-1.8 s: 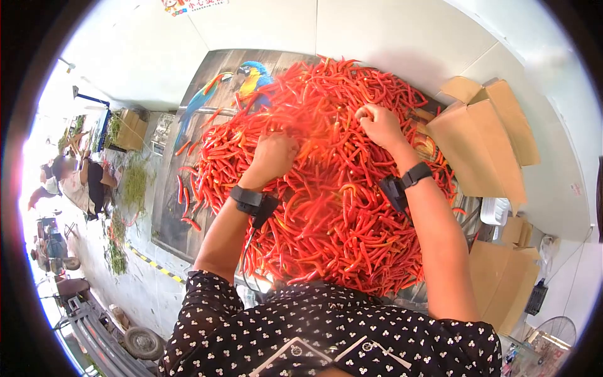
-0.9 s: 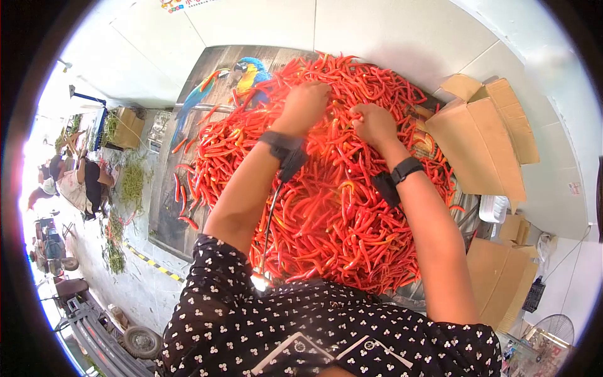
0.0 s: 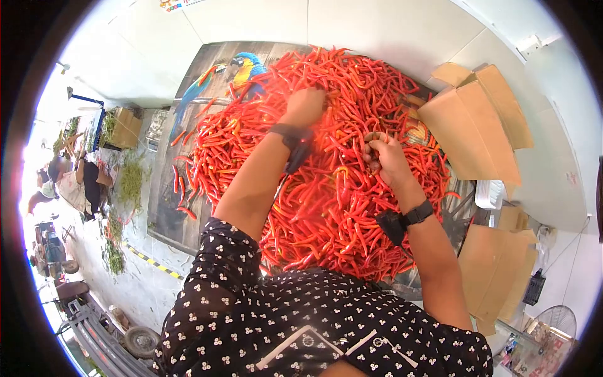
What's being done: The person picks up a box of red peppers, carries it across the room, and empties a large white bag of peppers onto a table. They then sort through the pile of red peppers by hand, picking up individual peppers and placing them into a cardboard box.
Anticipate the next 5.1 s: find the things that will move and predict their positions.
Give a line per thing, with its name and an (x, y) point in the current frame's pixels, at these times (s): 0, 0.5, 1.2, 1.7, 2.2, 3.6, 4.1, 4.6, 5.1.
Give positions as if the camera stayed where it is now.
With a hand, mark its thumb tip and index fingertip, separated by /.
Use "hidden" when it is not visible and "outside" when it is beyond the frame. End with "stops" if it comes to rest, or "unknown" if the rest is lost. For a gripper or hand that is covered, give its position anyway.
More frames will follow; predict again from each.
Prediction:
handful of discolored peppers and stems: (374, 142) (356, 157) (375, 198) (367, 203) (373, 202) (366, 208) (373, 206) (371, 211) (377, 213)
curved yellow-orange pepper: (341, 170) (341, 170) (341, 170) (341, 170) (341, 170) (345, 191) (374, 195) hidden hidden
slender pale orange pepper: hidden hidden hidden hidden hidden hidden hidden (344, 177) (372, 206)
left hand: (320, 103)/(317, 101) (329, 167)/(334, 160) (282, 131)/(280, 130) (298, 145)/(294, 143) (328, 178)/(326, 173) (344, 177)/(350, 169) (328, 189)/(325, 183) (327, 188)/(322, 185) (361, 221)/(357, 216)
right hand: (371, 141)/(368, 139) (349, 146)/(348, 149) (382, 181)/(371, 185) (358, 194)/(357, 188) (370, 193)/(368, 196) (368, 192)/(361, 193) (372, 197)/(370, 196) (369, 198)/(367, 200) (375, 202)/(374, 199)

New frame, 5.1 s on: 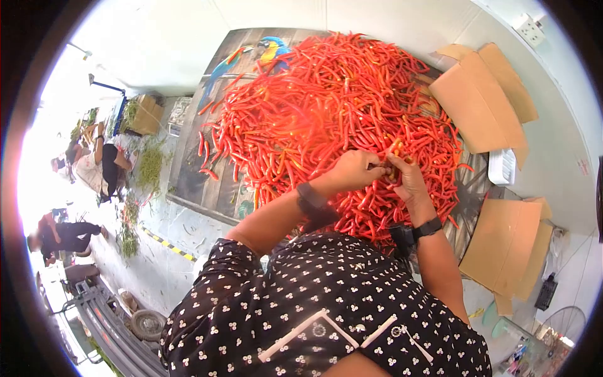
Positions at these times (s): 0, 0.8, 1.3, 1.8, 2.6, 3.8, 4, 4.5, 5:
handful of discolored peppers and stems: (393, 164) (394, 160) (374, 148) (381, 149) (372, 152) hidden hidden hidden hidden
left hand: (378, 174)/(374, 171) (269, 97)/(263, 98) (354, 142)/(354, 139) (260, 92)/(261, 87) (357, 137)/(359, 128) (378, 111)/(383, 104) (370, 113)/(375, 107) (323, 121)/(323, 118) (337, 134)/(333, 134)
right hand: (390, 153)/(389, 151) (394, 150)/(394, 150) (374, 137)/(371, 139) (377, 139)/(376, 143) (369, 144)/(364, 145) (414, 121)/(418, 119) (402, 131)/(407, 125) (430, 133)/(424, 134) (444, 145)/(444, 145)

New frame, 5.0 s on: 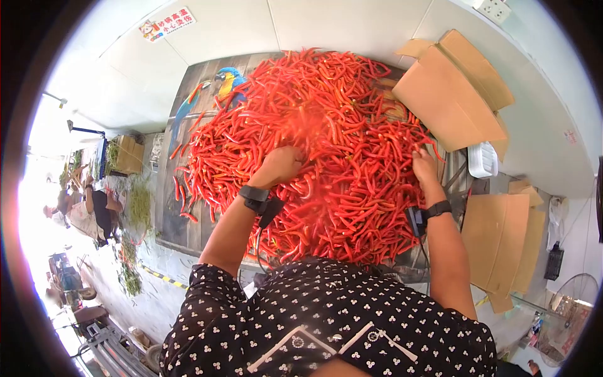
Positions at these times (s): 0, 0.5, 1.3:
left hand: (299, 163)/(296, 162) (294, 162)/(293, 158) (281, 159)/(288, 155)
right hand: (415, 151)/(416, 149) (351, 134)/(348, 132) (354, 105)/(359, 100)

